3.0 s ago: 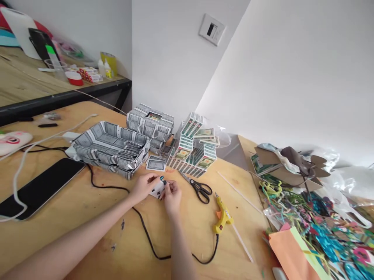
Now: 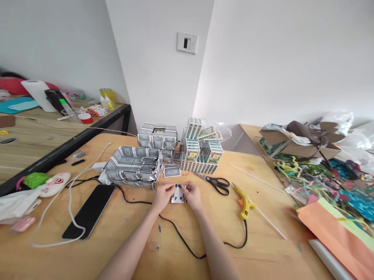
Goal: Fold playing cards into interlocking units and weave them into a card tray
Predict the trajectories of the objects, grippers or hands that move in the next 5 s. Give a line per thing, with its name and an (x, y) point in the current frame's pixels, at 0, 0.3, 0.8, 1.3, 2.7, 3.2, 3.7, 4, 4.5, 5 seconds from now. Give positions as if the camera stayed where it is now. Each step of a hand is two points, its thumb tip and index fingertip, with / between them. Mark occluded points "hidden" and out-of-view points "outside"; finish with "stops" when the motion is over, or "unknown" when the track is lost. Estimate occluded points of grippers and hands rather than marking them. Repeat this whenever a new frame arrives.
folded playing card unit: (178, 194) (178, 195) (178, 191) (180, 190) (177, 183) (178, 183) (185, 175) (183, 178) (185, 184) (187, 183)
right hand: (182, 185)/(183, 188) (184, 187)/(182, 189) (184, 184)/(184, 187) (185, 184)/(184, 185) (182, 186)/(181, 184) (183, 186)/(181, 185) (186, 182)/(187, 182) (184, 182)/(185, 182) (189, 181)/(188, 182) (190, 182)/(188, 179)

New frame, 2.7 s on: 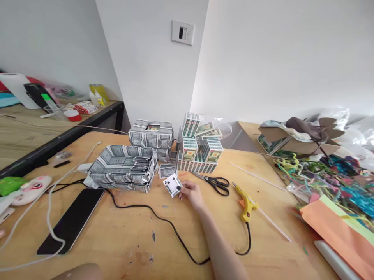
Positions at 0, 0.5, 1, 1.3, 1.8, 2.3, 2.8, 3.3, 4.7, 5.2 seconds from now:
folded playing card unit: (173, 185) (173, 184) (181, 176) (179, 179) (182, 185) (183, 185) (183, 186) (183, 188) (178, 187) (181, 188)
right hand: (178, 188)/(177, 186) (179, 188)/(177, 186) (183, 184)/(184, 183) (181, 184)/(182, 184) (186, 182)/(185, 183) (187, 183)/(185, 180) (187, 183)/(187, 182) (187, 185)/(186, 184) (182, 185)/(181, 186) (184, 185)/(179, 188)

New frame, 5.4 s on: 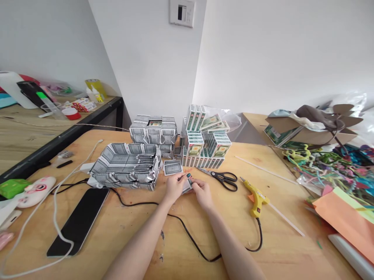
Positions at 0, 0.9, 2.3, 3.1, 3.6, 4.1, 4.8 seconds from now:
folded playing card unit: (187, 184) (194, 181) (190, 179) (192, 179) (191, 180) stops
right hand: (191, 184)/(184, 183) (199, 178)/(195, 177) (196, 180)/(193, 176) (195, 181)/(195, 175) (195, 182)/(196, 177) (194, 181)/(193, 176) (195, 181)/(192, 177)

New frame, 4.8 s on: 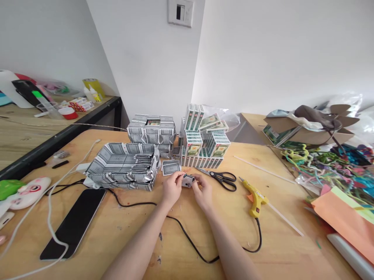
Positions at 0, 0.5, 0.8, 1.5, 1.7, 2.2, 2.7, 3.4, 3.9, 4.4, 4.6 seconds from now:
folded playing card unit: (188, 181) (189, 181) (189, 181) (191, 182) (191, 181) (190, 180) (188, 180) (190, 183) (190, 184) (187, 190) (185, 187)
left hand: (182, 177)/(185, 175) (185, 181)/(187, 172) (182, 182)/(187, 173) (185, 182)/(190, 177) (185, 181)/(190, 175) (183, 179)/(186, 174) (181, 177)/(184, 172) (185, 177)/(190, 172) (183, 177)/(187, 172) (187, 184)/(190, 184) (181, 174)/(182, 176)
right hand: (194, 181)/(191, 177) (196, 178)/(193, 178) (197, 178)/(194, 178) (199, 179)/(195, 178) (199, 178)/(196, 178) (193, 179)/(193, 175) (194, 176)/(187, 176) (193, 176)/(187, 177) (188, 184)/(185, 181) (185, 191)/(181, 187) (185, 192)/(179, 187)

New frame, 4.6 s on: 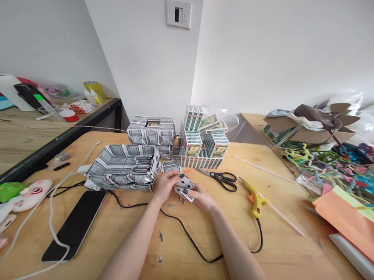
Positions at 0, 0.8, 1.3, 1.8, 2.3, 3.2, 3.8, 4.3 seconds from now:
folded playing card unit: (185, 187) (195, 179) (195, 179) (192, 179) (192, 180) (196, 176) (192, 180) (189, 176)
left hand: (181, 175)/(182, 176) (192, 185)/(192, 187) (192, 186)/(191, 185) (190, 187)/(190, 187) (190, 188)/(190, 188) (188, 177)/(189, 181) (189, 183)/(192, 176) (186, 183)/(188, 170)
right hand: (185, 193)/(179, 188) (197, 175)/(195, 170) (198, 174)/(195, 171) (194, 176)/(194, 170) (193, 177)/(194, 173) (191, 180)/(200, 168) (186, 187)/(197, 166) (197, 175)/(194, 170)

